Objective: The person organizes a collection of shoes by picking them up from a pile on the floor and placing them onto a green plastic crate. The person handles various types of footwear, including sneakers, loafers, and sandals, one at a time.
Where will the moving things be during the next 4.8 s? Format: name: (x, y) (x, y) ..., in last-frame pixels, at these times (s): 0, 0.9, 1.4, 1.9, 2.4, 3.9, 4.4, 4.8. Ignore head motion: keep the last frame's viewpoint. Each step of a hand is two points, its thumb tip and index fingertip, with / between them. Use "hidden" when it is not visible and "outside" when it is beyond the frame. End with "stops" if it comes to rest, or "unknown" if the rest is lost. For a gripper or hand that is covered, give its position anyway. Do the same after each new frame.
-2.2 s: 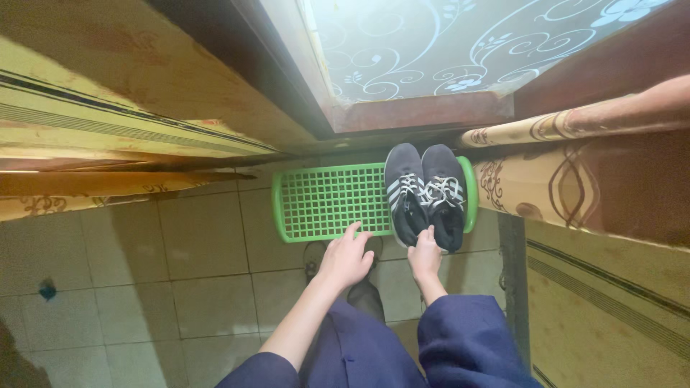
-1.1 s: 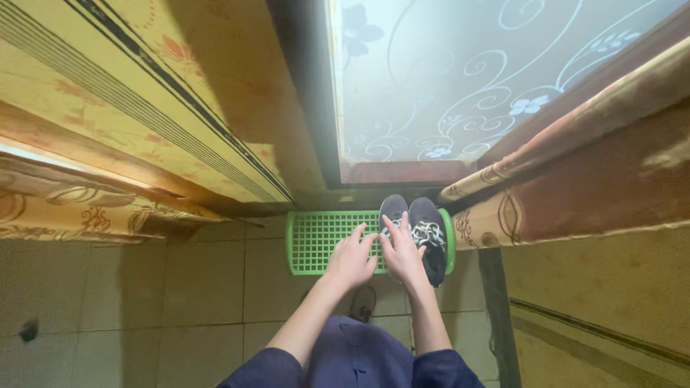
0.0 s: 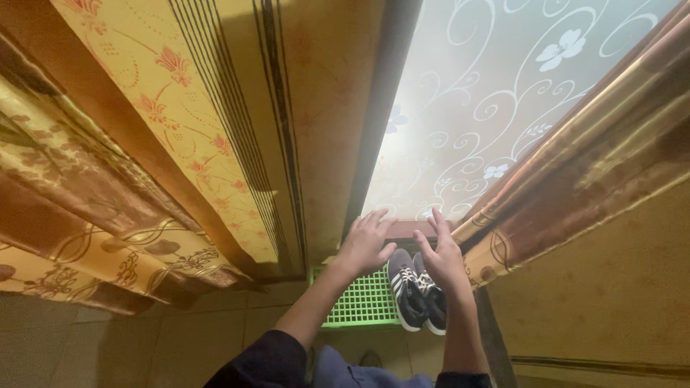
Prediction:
left hand: (394, 247)/(394, 217) (381, 289)/(396, 263) (424, 383)/(450, 365) outside outside outside outside outside
right hand: (416, 233)/(438, 207) (401, 291)/(432, 277) outside outside outside outside outside outside

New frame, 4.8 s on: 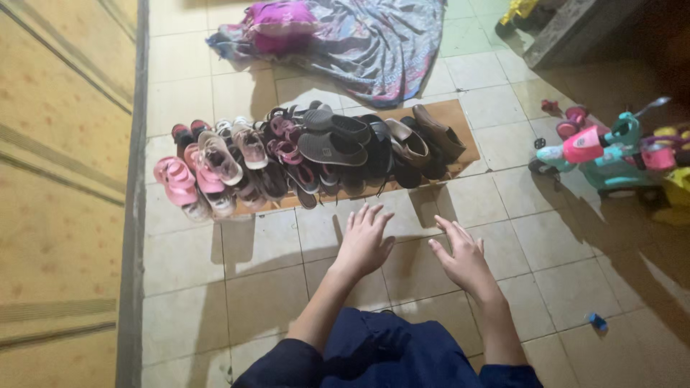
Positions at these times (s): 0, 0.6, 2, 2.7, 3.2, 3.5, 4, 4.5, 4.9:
brown loafer (left shoe): (406, 141) (406, 141) (406, 141) (406, 141) (406, 141) (406, 141) (403, 134) (430, 105) (437, 125)
brown loafer (right shoe): (438, 131) (438, 131) (438, 131) (438, 131) (438, 131) (438, 131) (436, 128) (460, 106) (461, 110)
left hand: (391, 241)/(389, 213) (402, 221)/(406, 198) (416, 116)/(418, 100) (428, 112)/(425, 102) (439, 120)/(427, 116) (428, 134)/(417, 135) (428, 128)/(423, 127) (454, 102)/(451, 99) (466, 128)/(458, 126)
right hand: (433, 243)/(439, 219) (440, 230)/(447, 212) (454, 115)/(458, 106) (463, 101)/(464, 97) (456, 108)/(455, 103) (448, 126)/(454, 121) (447, 132)/(448, 133) (464, 109)/(468, 110) (461, 121)/(465, 120)

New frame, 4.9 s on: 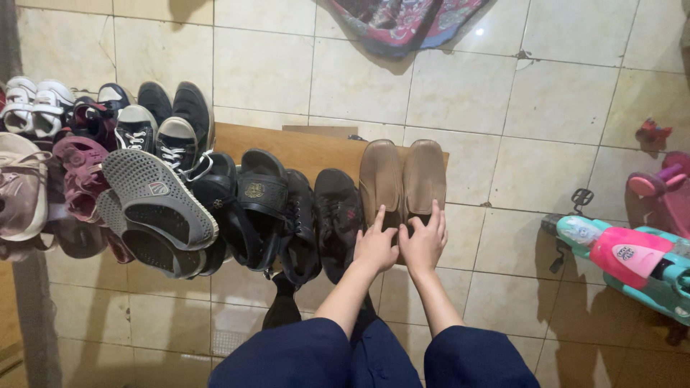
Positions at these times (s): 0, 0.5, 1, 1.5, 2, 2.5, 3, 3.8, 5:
black lace-up sneaker with red mark (right shoe): (339, 221) (339, 221) (339, 221) (340, 219) (341, 226) (251, 299) outside outside outside
left hand: (397, 248)/(395, 230) (366, 235)/(369, 225) (294, 257)/(293, 248) (280, 289)/(280, 275) (279, 319)/(277, 303) outside outside outside outside
right hand: (402, 227)/(411, 224) (383, 230)/(399, 214) (303, 279)/(296, 255) (340, 249)/(331, 209) (345, 249)/(341, 218) (258, 382)/(228, 359) outside outside outside

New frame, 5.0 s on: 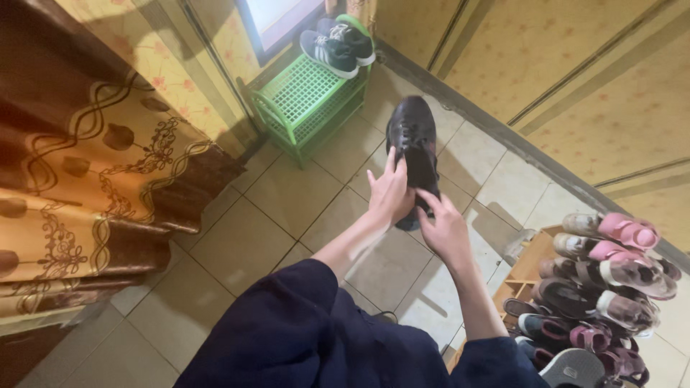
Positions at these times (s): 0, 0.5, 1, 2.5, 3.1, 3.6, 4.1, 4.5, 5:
black lace-up sneaker with red mark (right shoe): (412, 160) (360, 134) (347, 114) (359, 76) (323, 37) (316, 35) (307, 41) (309, 62) (309, 62)
left hand: (406, 190)/(400, 156) (364, 161)/(350, 132) (356, 129)/(332, 104) (366, 71)/(351, 59) (314, 63)/(305, 54) (309, 50)/(300, 45) (306, 54)/(298, 51) (310, 62)/(301, 61) (310, 63)/(303, 62)
right hand: (416, 209)/(419, 186) (374, 185)/(375, 171) (375, 146)/(372, 132) (377, 84)/(375, 78) (335, 42)/(336, 38) (327, 36)/(328, 34) (325, 50)/(321, 47) (335, 76)/(336, 76) (331, 79)/(328, 73)

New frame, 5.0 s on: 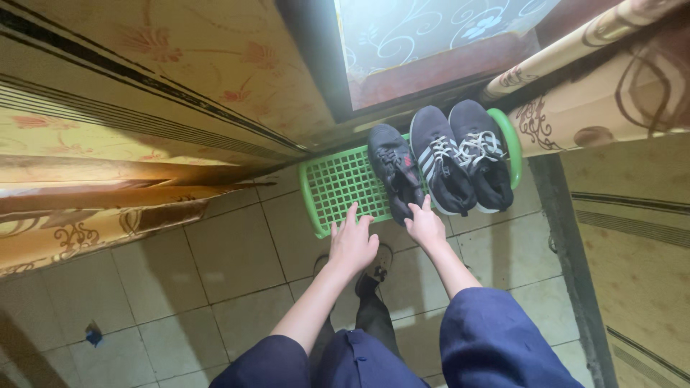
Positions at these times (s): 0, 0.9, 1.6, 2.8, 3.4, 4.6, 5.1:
left hand: (374, 238)/(369, 219) (491, 234)/(512, 173) outside outside outside outside outside
right hand: (407, 222)/(411, 204) (560, 211)/(576, 149) outside/(553, 371) outside outside outside outside

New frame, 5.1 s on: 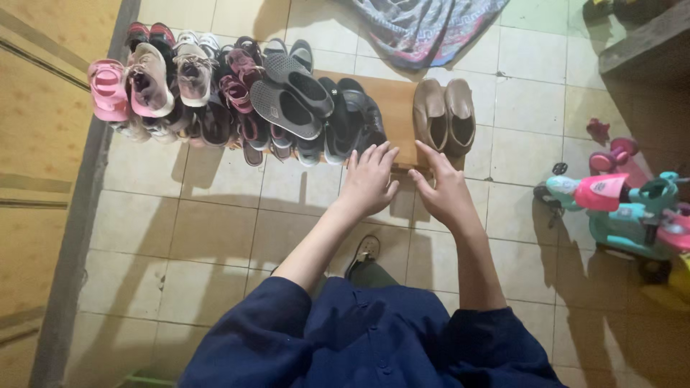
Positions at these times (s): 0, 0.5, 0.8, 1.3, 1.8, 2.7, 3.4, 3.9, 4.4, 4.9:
black lace-up sneaker with red mark (left shoe): (372, 127) (372, 127) (372, 127) (372, 127) (372, 127) (381, 139) (390, 123) (401, 73) (383, 8) (282, 46)
left hand: (395, 184)/(393, 148) (387, 155)/(385, 121) (360, 127)/(359, 96) (359, 132)/(360, 107) (372, 126)/(372, 103) (369, 117)/(365, 114) (370, 123)/(367, 113) (395, 89)/(381, 66) (380, 47)/(349, 19) (265, 82)/(232, 54)
right hand: (411, 173)/(419, 142) (406, 130)/(412, 100) (392, 108)/(397, 84) (394, 114)/(396, 97) (384, 121)/(385, 95) (388, 133)/(377, 107) (399, 122)/(396, 91) (415, 74)/(417, 32) (406, 10)/outside (302, 51)/outside

